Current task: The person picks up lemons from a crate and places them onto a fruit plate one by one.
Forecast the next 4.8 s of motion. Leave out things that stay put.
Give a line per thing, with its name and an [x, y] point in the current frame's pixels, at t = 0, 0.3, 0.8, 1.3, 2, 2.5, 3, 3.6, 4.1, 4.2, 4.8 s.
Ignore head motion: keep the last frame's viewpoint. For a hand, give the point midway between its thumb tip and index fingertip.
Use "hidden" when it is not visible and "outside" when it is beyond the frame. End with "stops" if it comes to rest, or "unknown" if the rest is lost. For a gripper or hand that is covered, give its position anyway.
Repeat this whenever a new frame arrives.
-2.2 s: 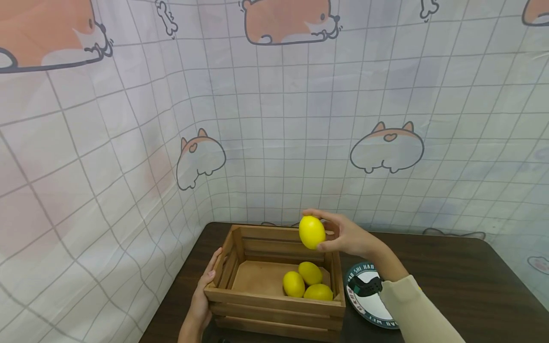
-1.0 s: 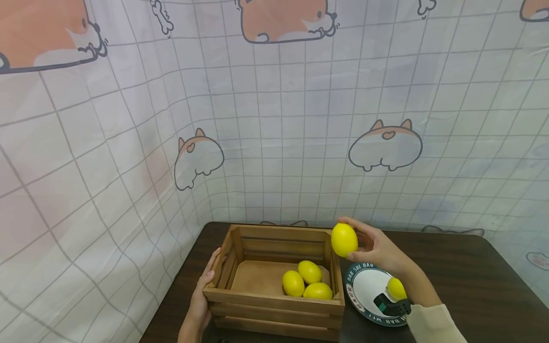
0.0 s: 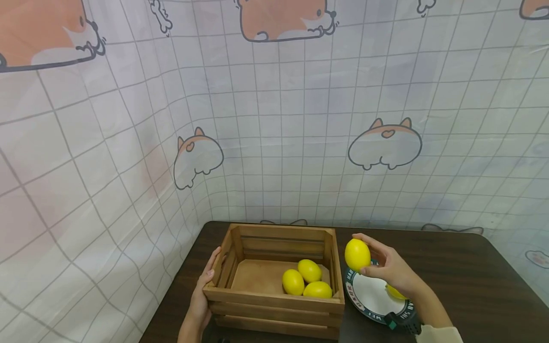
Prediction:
yellow lemon: [358, 254] [358, 264] [358, 275] [358, 284] stops
right hand: [353, 248] [353, 256] [354, 268] [353, 277] [352, 279] [353, 278] [354, 278] [359, 272] [358, 264] [357, 262] [340, 247]

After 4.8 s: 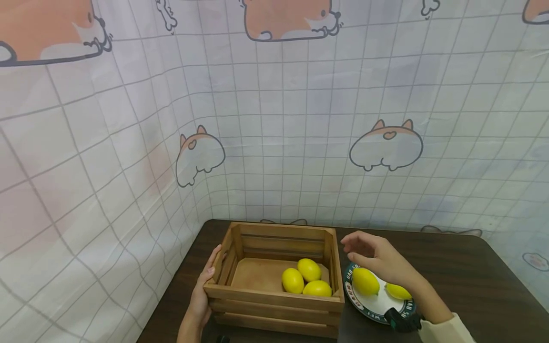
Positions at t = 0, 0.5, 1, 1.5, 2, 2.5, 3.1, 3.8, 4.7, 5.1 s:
yellow lemon: [293, 280] [293, 280] [293, 280] [293, 280] [293, 280] [293, 280] [290, 284] [288, 287] [281, 276] [279, 266]
right hand: [341, 246] [315, 237] [288, 234] [277, 245] [279, 261] [280, 269] [282, 279] [280, 286] [274, 272] [272, 261]

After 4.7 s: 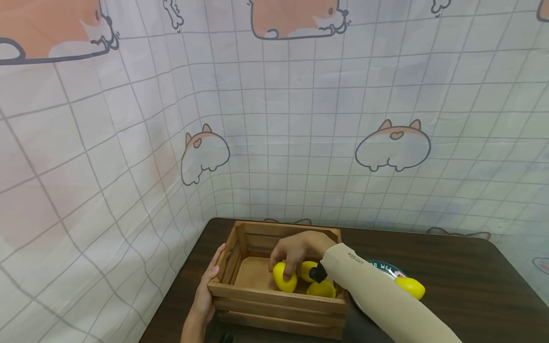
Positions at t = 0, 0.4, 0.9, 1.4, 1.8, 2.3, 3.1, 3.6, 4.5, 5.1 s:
yellow lemon: [285, 276] [283, 266] [290, 253] [295, 249] [299, 247] [304, 247] [320, 249] [329, 249] [351, 256] [372, 265]
right hand: [277, 271] [276, 261] [283, 248] [289, 244] [293, 242] [299, 242] [315, 242] [327, 242] [350, 247] [370, 256]

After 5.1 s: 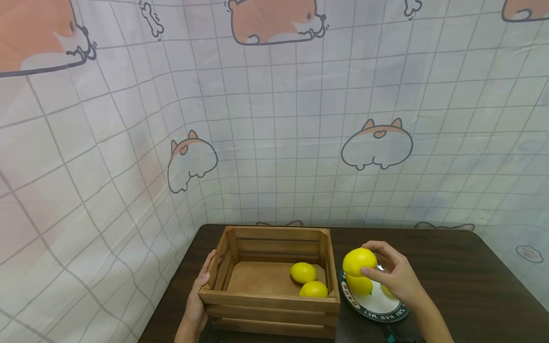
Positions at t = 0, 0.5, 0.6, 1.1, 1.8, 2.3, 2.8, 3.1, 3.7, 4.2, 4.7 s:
yellow lemon: [359, 262] [372, 268] [374, 269] [383, 277] [405, 288] [412, 296] [412, 300] [412, 300] [407, 295] [400, 294] [395, 290]
right hand: [358, 254] [370, 261] [372, 261] [380, 267] [398, 277] [406, 284] [407, 288] [406, 287] [404, 283] [399, 282] [399, 282]

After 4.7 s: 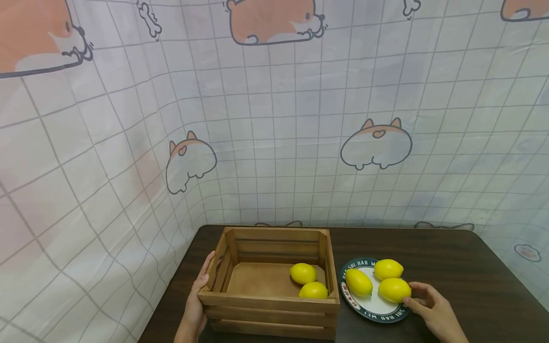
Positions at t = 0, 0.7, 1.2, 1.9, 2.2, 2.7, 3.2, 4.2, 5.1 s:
right hand: [398, 283] [399, 283] [400, 278] [383, 265] [364, 264] [336, 259] [309, 248] [280, 252] [288, 260]

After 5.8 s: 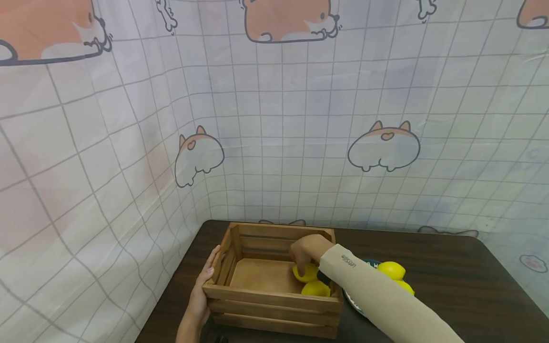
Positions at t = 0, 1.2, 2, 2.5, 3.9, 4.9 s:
yellow lemon: [305, 272] [301, 280] [297, 283] [296, 280] [291, 257] [298, 253]
right hand: [298, 266] [295, 276] [290, 278] [289, 276] [287, 254] [293, 251]

